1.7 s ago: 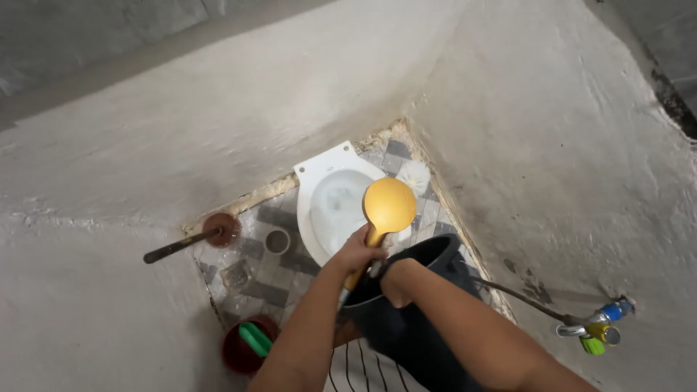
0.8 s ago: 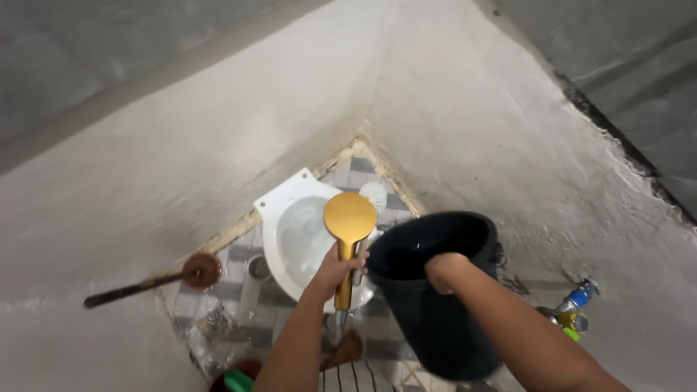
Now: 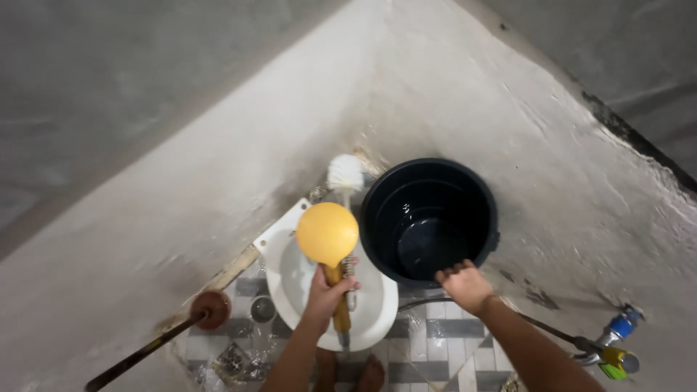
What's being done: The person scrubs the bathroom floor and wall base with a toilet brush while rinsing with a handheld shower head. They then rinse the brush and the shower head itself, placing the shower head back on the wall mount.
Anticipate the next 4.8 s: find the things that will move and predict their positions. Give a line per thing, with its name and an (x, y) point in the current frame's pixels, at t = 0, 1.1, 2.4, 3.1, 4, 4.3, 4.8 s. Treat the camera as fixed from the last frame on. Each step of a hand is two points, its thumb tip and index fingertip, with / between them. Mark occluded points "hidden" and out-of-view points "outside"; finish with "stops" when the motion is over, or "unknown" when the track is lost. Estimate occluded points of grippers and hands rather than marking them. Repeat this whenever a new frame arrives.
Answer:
gold handheld shower head: (328, 238) (328, 271) (516, 388) (544, 391) (470, 336) (473, 332) (459, 307)
white toilet brush: (346, 191) (349, 194) (496, 326) outside (479, 337) (450, 351) (452, 270)
black plastic bucket: (429, 222) (260, 221) (249, 166) stops
left hand: (353, 279)/(344, 257) (355, 330)/(340, 295) (498, 380)/(487, 379) outside/(519, 378) (451, 330)/(464, 322) (454, 326)/(466, 319) (442, 302)/(454, 295)
right hand: (454, 284)/(445, 275) (336, 268)/(333, 246) outside/(470, 390) outside (460, 350)/(468, 347) (439, 358)/(452, 355) (454, 342)/(452, 340)

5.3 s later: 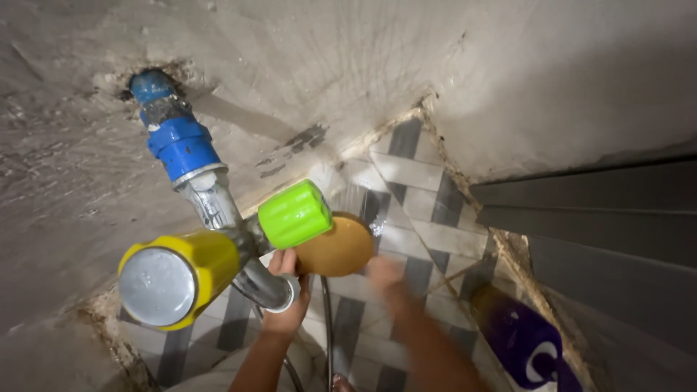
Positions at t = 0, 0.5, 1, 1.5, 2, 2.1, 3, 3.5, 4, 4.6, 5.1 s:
gold handheld shower head: (337, 247) (353, 257) (558, 329) hidden hidden hidden hidden hidden hidden hidden hidden
white toilet brush: (340, 191) (365, 179) outside hidden hidden hidden hidden hidden hidden hidden hidden
left hand: (305, 276)/(300, 244) (315, 282)/(314, 259) outside/(479, 345) unknown
right hand: (406, 262)/(406, 261) (429, 231)/(428, 234) unknown

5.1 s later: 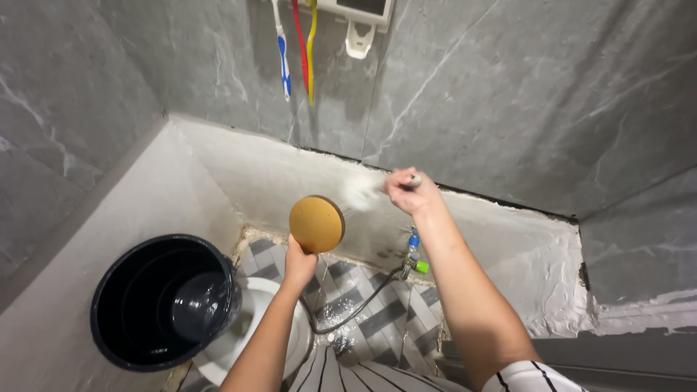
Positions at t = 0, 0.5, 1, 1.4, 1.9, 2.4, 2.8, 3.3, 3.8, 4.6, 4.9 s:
gold handheld shower head: (316, 225) (303, 220) (263, 228) (234, 235) (208, 231) (209, 228) (215, 229) (226, 232) (231, 228) (256, 240) (259, 245)
white toilet brush: (370, 192) (351, 199) (288, 169) (264, 173) (218, 144) (209, 141) (243, 169) (240, 167) (242, 172) (304, 221) (244, 186)
left hand: (312, 252)/(301, 228) (308, 248)/(292, 229) (273, 258)/(259, 244) (249, 257)/(232, 246) (231, 243)/(208, 241) (233, 236)/(213, 238) (237, 236)/(215, 239) (246, 240)/(224, 240) (251, 234)/(233, 233) (269, 246)/(254, 246) (271, 248)/(254, 250)
right hand: (404, 174)/(393, 178) (378, 213)/(382, 214) (336, 212)/(333, 197) (314, 209)/(311, 194) (278, 173)/(270, 158) (275, 166)/(266, 155) (301, 182)/(296, 174) (299, 184)/(290, 174) (295, 185)/(286, 178) (327, 218)/(320, 218) (290, 196)/(279, 189)

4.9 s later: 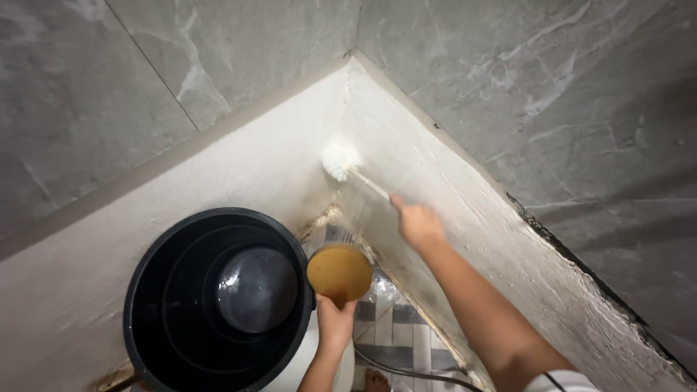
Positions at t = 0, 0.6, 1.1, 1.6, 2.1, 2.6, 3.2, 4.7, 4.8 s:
gold handheld shower head: (339, 274) (346, 286) (371, 315) (408, 353) (424, 377) (428, 387) outside (364, 338) (368, 324)
white toilet brush: (354, 172) (373, 192) (425, 211) (465, 255) (494, 318) (497, 331) (529, 344) (428, 277) (399, 227)
left hand: (354, 292)/(329, 276) (358, 308)/(339, 289) (377, 343)/(359, 318) (411, 384)/(394, 349) outside/(424, 378) outside/(429, 384) outside (387, 364)/(369, 346) (388, 359)/(374, 344)
right hand: (408, 223)/(396, 201) (432, 264)/(424, 243) (502, 297)/(492, 273) (560, 351)/(535, 313) (568, 389)/(567, 385) outside/(538, 375) outside (467, 317)/(467, 300) (441, 290)/(443, 276)

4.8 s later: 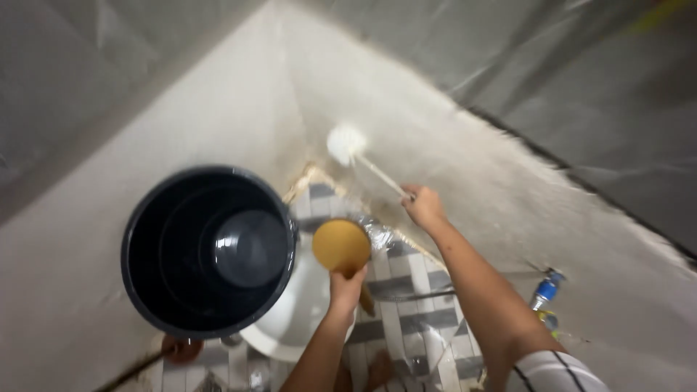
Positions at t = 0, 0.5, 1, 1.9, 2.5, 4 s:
gold handheld shower head: (341, 247) (317, 225) (331, 237) (366, 251) (384, 261) (393, 272)
white toilet brush: (358, 157) (350, 181) (395, 217) (399, 204) (436, 231) (408, 206)
left hand: (363, 271)/(351, 264) (339, 237)/(330, 235) (347, 248)/(338, 247) (376, 270)/(367, 261) (388, 279)/(376, 267) (393, 295)/(384, 275)
right hand: (408, 207)/(408, 194) (365, 189)/(367, 186) (405, 217)/(406, 214) (432, 231)/(432, 228) (456, 259)/(461, 264) (435, 263)/(436, 262)

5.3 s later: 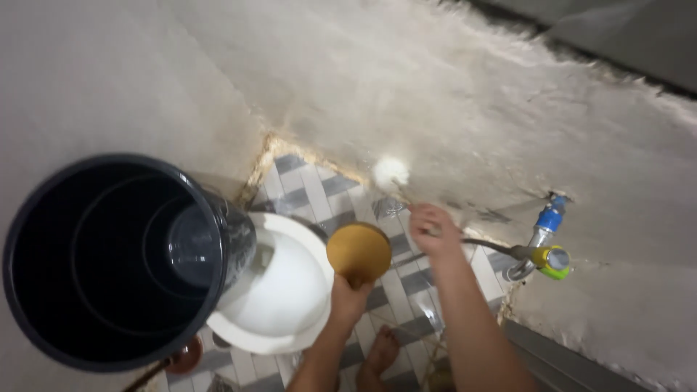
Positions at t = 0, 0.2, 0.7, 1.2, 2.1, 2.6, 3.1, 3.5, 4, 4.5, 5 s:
gold handheld shower head: (358, 254) (364, 255) (360, 248) (382, 257) (418, 265) (503, 285) (595, 288) (598, 297) (573, 274) (622, 280) (637, 299)
white toilet brush: (397, 185) (418, 194) (447, 208) (463, 218) (518, 204) (564, 287) (683, 252) (666, 242) outside outside outside
left hand: (372, 282)/(355, 267) (376, 281)/(360, 262) (371, 273)/(359, 263) (392, 283)/(378, 270) (419, 295)/(414, 270) (498, 312)/(492, 278) (590, 324)/(583, 285) (583, 326)/(580, 289) (565, 308)/(559, 271) (622, 321)/(611, 277) (631, 335)/(614, 290)
right hand: (422, 210)/(413, 208) (448, 205)/(432, 200) (433, 212)/(431, 212) (453, 245)/(454, 246) (471, 214)/(469, 215) (566, 311)/(565, 309) (649, 269)/(658, 275) (654, 254)/(659, 258) (668, 242)/(681, 251) outside outside

